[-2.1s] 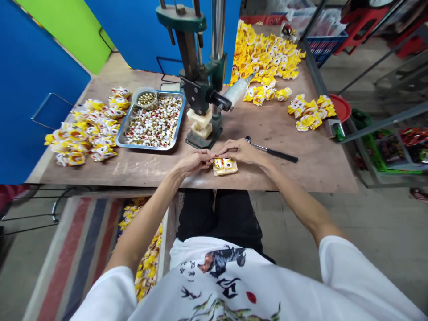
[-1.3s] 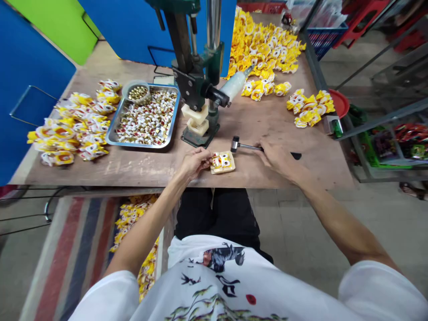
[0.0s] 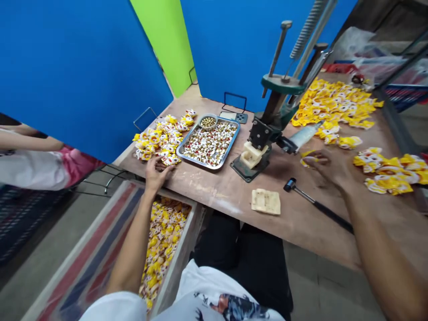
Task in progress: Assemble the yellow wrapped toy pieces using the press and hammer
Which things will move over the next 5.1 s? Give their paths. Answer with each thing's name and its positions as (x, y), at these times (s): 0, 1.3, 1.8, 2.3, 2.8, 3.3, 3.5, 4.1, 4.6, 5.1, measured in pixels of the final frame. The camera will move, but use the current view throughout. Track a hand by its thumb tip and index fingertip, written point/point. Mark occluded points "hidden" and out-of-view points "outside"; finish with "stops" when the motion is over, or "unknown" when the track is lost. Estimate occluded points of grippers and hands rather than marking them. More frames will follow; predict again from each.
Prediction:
press lever with white sleeve: (304, 136) (300, 135) (312, 123) (295, 125) (300, 133) stops
yellow and white toy piece: (308, 159) (248, 158) (247, 159) (253, 172) (261, 189) (266, 197) stops
left hand: (174, 164)/(163, 157) (253, 161)/(244, 157) (250, 163)/(237, 155) unknown
right hand: (305, 159)/(309, 158) (329, 116)/(308, 129) outside/(361, 73) (317, 114)/(277, 139) (268, 193)/(272, 175) (270, 203)/(267, 192) (291, 199)/(288, 188) (292, 189)/(284, 185) (262, 197)/(253, 194) (264, 193)/(261, 190)

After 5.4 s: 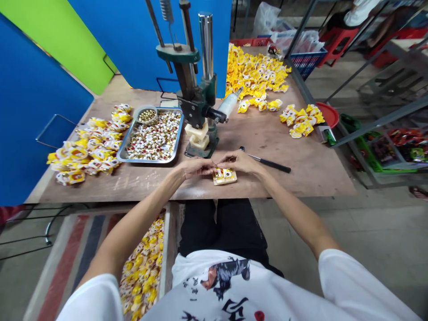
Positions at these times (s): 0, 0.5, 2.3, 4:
yellow and white toy piece: (274, 105) (274, 105) (230, 160) (193, 143)
left hand: (216, 167)/(215, 165) (216, 168)/(216, 168) (140, 167)/(126, 167) (199, 144)/(192, 141)
right hand: (217, 168)/(217, 167) (252, 162)/(250, 160) (238, 153)/(234, 154) unknown

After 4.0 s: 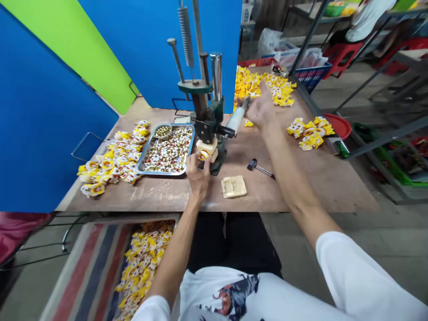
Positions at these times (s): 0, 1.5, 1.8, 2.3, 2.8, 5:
yellow and white toy piece: (204, 156) (234, 185) (234, 185) (234, 185) (235, 186) hidden
yellow and white toy piece: (266, 121) (266, 121) (266, 121) (266, 121) (266, 121) (221, 167)
left hand: (209, 158)/(203, 154) (181, 153)/(178, 155) (214, 169)/(213, 169) (225, 177)/(223, 179) (227, 179)/(223, 180) (211, 181)/(197, 168)

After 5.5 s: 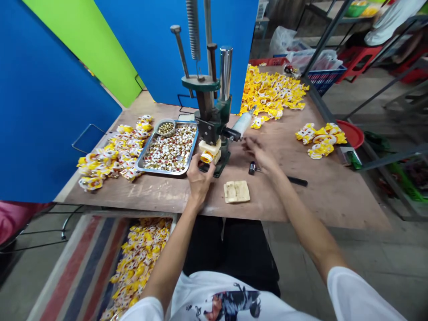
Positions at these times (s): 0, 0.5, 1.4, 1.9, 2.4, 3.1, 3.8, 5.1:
press lever with white sleeve: (243, 124) (225, 153) (242, 123) stops
yellow and white toy piece: (207, 158) (205, 159) (234, 191) stops
left hand: (212, 162)/(205, 157) (217, 165)/(208, 159) (227, 183)/(226, 199) (187, 156)/(187, 162) (182, 155)/(183, 155) (232, 180)/(226, 187) (229, 183)/(227, 184) (237, 201)/(234, 184)
right hand: (247, 135)/(244, 138) (183, 174)/(204, 183) (233, 197)/(228, 186) (256, 182)/(253, 172) (259, 179)/(255, 178) (232, 182)/(230, 183) (238, 176)/(237, 176) (264, 151)/(264, 148)

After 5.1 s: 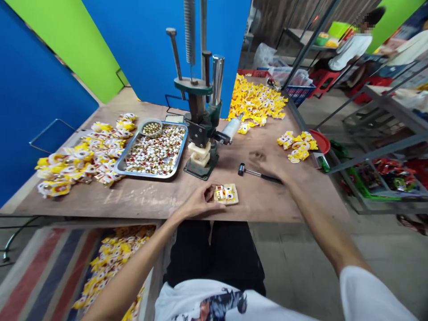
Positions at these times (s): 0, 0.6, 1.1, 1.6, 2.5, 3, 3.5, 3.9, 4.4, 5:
press lever with white sleeve: (232, 128) (232, 128) (232, 128) (232, 128) (215, 152) (230, 128) stops
yellow and white toy piece: (225, 193) (171, 185) hidden hidden hidden hidden hidden hidden hidden hidden
yellow and white toy piece: hidden (249, 142) (230, 169) (197, 172) (195, 159) (199, 171) (227, 195) stops
left hand: (225, 204)/(222, 187) (167, 196)/(160, 181) (122, 141)/(93, 137) (200, 181)/(188, 169) (201, 169)/(199, 166) (196, 172)/(188, 173) (224, 190)/(212, 190) (167, 153)/(167, 154) (165, 148)/(160, 151) (213, 181)/(211, 182)
right hand: (250, 155)/(250, 153) (241, 143)/(243, 140) (234, 157)/(230, 165) (213, 156)/(211, 166) (167, 211)/(194, 204) (241, 130)/(240, 126) (225, 198)/(224, 188) (245, 182)/(243, 175) (241, 179)/(236, 179) (219, 183)/(218, 183)

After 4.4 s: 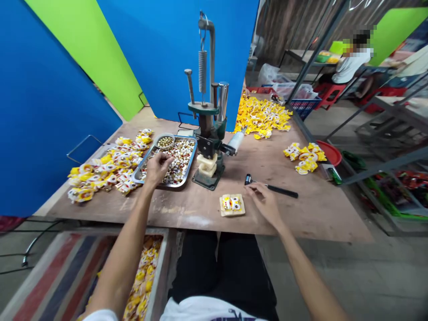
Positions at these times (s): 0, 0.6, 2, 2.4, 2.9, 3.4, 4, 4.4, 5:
small hammer with black handle: (272, 187) (272, 187) (262, 197) (269, 196) (264, 194) stops
yellow and white toy piece: (231, 203) (231, 203) (232, 202) (231, 203) (95, 170) hidden hidden hidden hidden
yellow and white toy piece: hidden hidden hidden hidden hidden (260, 172) (201, 172) stops
left hand: (176, 160)/(172, 162) (220, 191)/(218, 192) (225, 197)/(219, 198) (234, 212)/(228, 198) (109, 166)/(86, 170) (124, 152)/(107, 149) (203, 181)/(197, 175) (208, 176)/(203, 173) (207, 174)/(203, 170)
right hand: (247, 189)/(243, 189) (225, 192)/(225, 192) (259, 200)/(249, 188) (262, 192)/(256, 184) unknown

